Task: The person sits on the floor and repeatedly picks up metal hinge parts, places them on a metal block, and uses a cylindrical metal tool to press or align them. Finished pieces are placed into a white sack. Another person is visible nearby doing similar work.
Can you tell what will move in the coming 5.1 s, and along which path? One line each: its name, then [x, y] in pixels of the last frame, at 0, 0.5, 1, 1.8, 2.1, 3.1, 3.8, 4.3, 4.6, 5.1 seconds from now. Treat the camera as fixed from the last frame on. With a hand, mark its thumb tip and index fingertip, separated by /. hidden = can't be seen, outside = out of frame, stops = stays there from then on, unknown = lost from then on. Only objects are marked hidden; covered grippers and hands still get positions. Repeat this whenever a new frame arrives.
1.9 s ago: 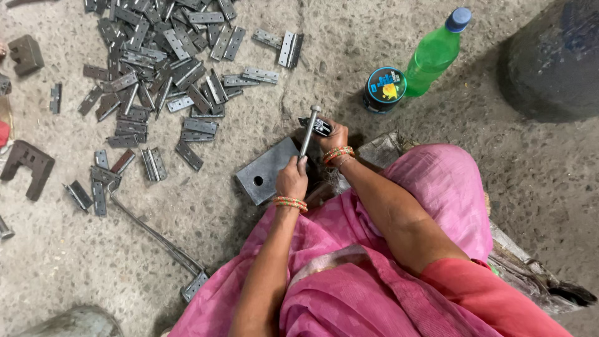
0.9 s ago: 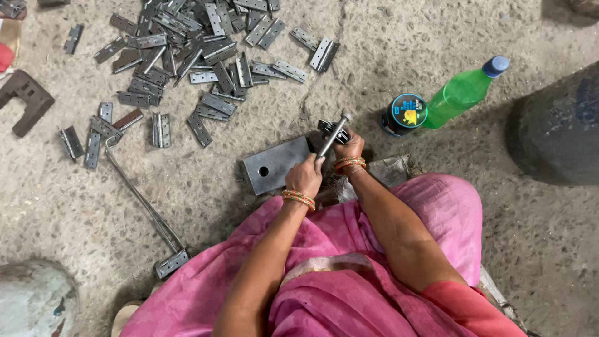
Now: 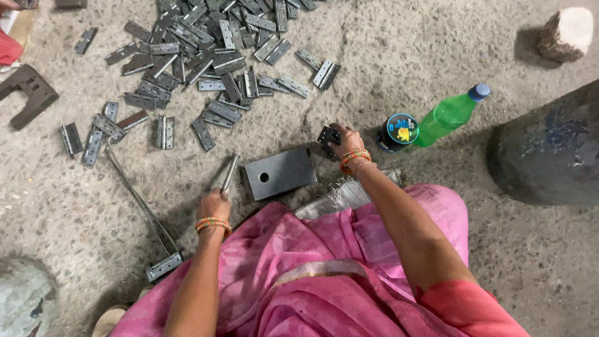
long steel bolt tool: [229, 175] [224, 181] [220, 181] [222, 179] [223, 177] [223, 190] stops
dark steel hinge: [328, 137] [354, 143] [399, 102] hidden hidden hidden hidden hidden hidden hidden
shiny open steel hinge: [326, 74] [326, 74] [326, 74] [326, 74] [326, 74] [327, 76] [329, 136] [590, 57] hidden hidden
folded silver steel hinge: [293, 86] [293, 86] [293, 86] [293, 86] [293, 86] [293, 86] [293, 86] [275, 96] [273, 100] [282, 112]
left hand: [225, 190]/[222, 193] [226, 200]/[217, 200] [222, 197]/[212, 201] [221, 195]/[209, 198] [226, 189]/[216, 188] [314, 85]/[307, 80] [307, 141]/[308, 139] [275, 100]/[274, 77] [262, 99]/[267, 89] [277, 117]/[269, 112]
right hand: [325, 142]/[328, 120] [351, 137]/[358, 140] [420, 98]/[420, 94] [558, 61]/[586, 47] [374, 107]/[377, 96] [325, 137]/[332, 128] [321, 138]/[337, 135] [557, 100]/[575, 87] [515, 103]/[528, 93] [310, 127]/[314, 118]

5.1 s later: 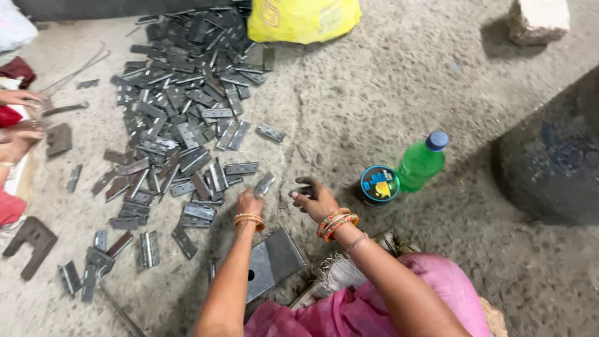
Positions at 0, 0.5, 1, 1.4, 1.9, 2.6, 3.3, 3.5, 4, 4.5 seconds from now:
long steel bolt tool: [212, 271] [212, 271] [212, 271] [212, 271] [212, 271] [212, 271] [217, 280] [208, 277] [236, 259] [197, 245]
folded silver steel hinge: [264, 184] [256, 231] [271, 231] [302, 208] [303, 208] [303, 218] [292, 234] [280, 238] stops
left hand: [263, 188]/[254, 185] [257, 241]/[248, 238] [276, 241]/[268, 237] [300, 220]/[303, 213] [302, 223]/[301, 217] [286, 248]/[277, 240] [240, 288]/[234, 289] [231, 270]/[230, 277] [265, 255]/[259, 253] [239, 248]/[239, 253]
right hand: [293, 194]/[297, 182] [293, 203]/[296, 191] [286, 219]/[292, 202] [299, 195]/[298, 190] [308, 194]/[304, 186] [300, 219]/[308, 204] [306, 230]/[308, 222] [296, 231]/[297, 223] stops

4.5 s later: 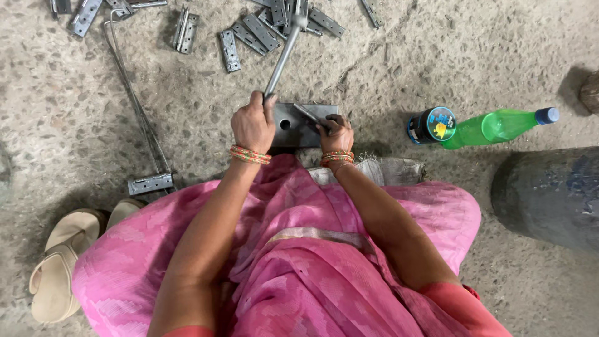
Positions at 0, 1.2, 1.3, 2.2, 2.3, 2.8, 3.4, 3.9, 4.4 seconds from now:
long steel bolt tool: [283, 59] [285, 110] [279, 106] [305, 133] [302, 128] [297, 88] [313, 96] [291, 100] [240, 108]
folded silver steel hinge: [310, 116] [303, 119] [305, 119] [336, 126] [336, 125] [331, 116] [327, 118] [333, 114] [372, 123]
left hand: [273, 98]/[265, 104] [284, 126]/[275, 137] [275, 119]/[266, 131] [291, 147]/[278, 150] [287, 141]/[274, 144] [284, 112]/[270, 121] [297, 122]/[282, 130] [279, 120]/[268, 129] [230, 104]/[216, 100]
right hand: [317, 123]/[321, 117] [306, 131]/[327, 112] [301, 128]/[323, 107] [329, 129]/[347, 135] [328, 127]/[343, 130] [324, 111]/[332, 106] [319, 113]/[325, 106] [325, 111]/[337, 111] [366, 121]/[373, 118]

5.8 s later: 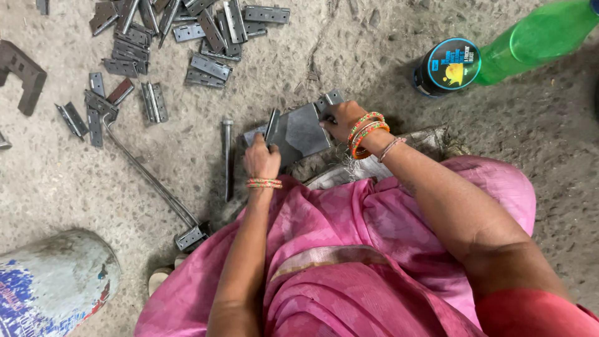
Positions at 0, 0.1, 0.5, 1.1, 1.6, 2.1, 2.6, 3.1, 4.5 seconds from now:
long steel bolt tool: [227, 160] [227, 160] [227, 160] [227, 160] [228, 146] [230, 148] [221, 120] [271, 131] [274, 140]
folded gray steel hinge: [271, 126] [284, 127] [311, 104] [314, 102] [332, 94] [309, 91] [289, 111] [297, 113] [314, 111]
left hand: [274, 143]/[263, 138] [288, 145]/[277, 140] [312, 129]/[310, 119] [323, 136]/[294, 110] [236, 151]/[224, 145] [237, 166]/[226, 167] [231, 142]/[229, 143] [275, 151]/[271, 145] [274, 153]/[266, 161]
right hand: [320, 125]/[324, 118] [315, 128]/[319, 120] [311, 102]/[316, 96] [315, 104]/[315, 98] [324, 103]/[340, 91] [310, 104]/[310, 82] [296, 109]/[291, 98] [303, 114]/[297, 106] [325, 120]/[334, 113]

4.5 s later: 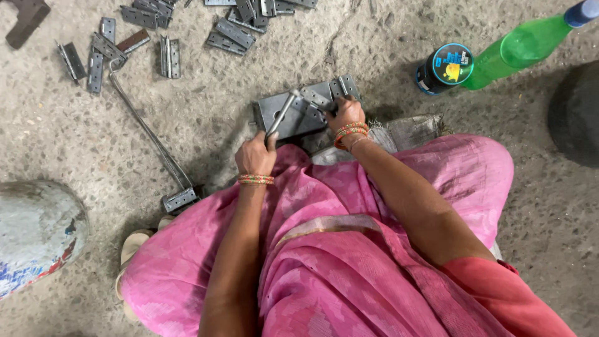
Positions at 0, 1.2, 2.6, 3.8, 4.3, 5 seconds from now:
long steel bolt tool: [281, 116] [273, 112] hidden [230, 134] stops
folded gray steel hinge: [316, 101] [328, 100] [364, 74] [367, 82] stops
folded blue-gray steel hinge: [235, 34] [235, 34] [229, 33] [54, 151] [182, 197] hidden
steel hinge with protruding pin: [179, 199] [179, 199] [179, 199] [179, 199] [179, 199] [186, 190]
left hand: [275, 132]/[265, 140] [270, 127]/[264, 132] [245, 44]/[219, 54] [101, 163]/[79, 152] [212, 187]/[199, 185] [223, 178]/[213, 168]
right hand: [324, 112]/[334, 106] [335, 104]/[353, 106] [346, 93]/[349, 87] [366, 83]/[369, 75] [418, 78]/[418, 76] [415, 84]/[420, 79]

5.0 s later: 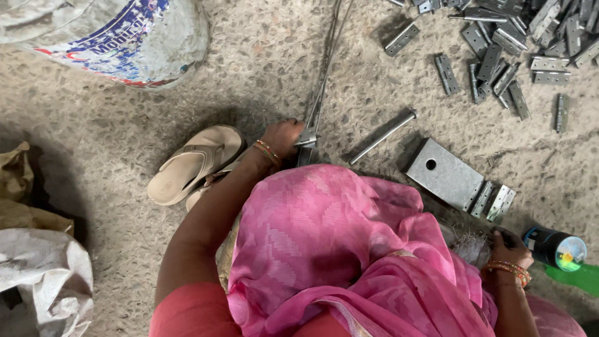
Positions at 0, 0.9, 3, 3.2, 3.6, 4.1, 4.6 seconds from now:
steel hinge with protruding pin: [305, 139] [266, 129] hidden hidden hidden hidden hidden
open gray steel hinge: [401, 37] [401, 37] [401, 37] [401, 37] [389, 31] [389, 50] [477, 184]
left hand: [298, 143]/[299, 129] [239, 100]/[250, 88] unknown
right hand: [495, 225]/[500, 225] [487, 207]/[490, 208] [505, 198]/[506, 191] [497, 194]/[496, 189] [478, 188]/[477, 184] [456, 187]/[456, 184] [461, 180]/[469, 175]

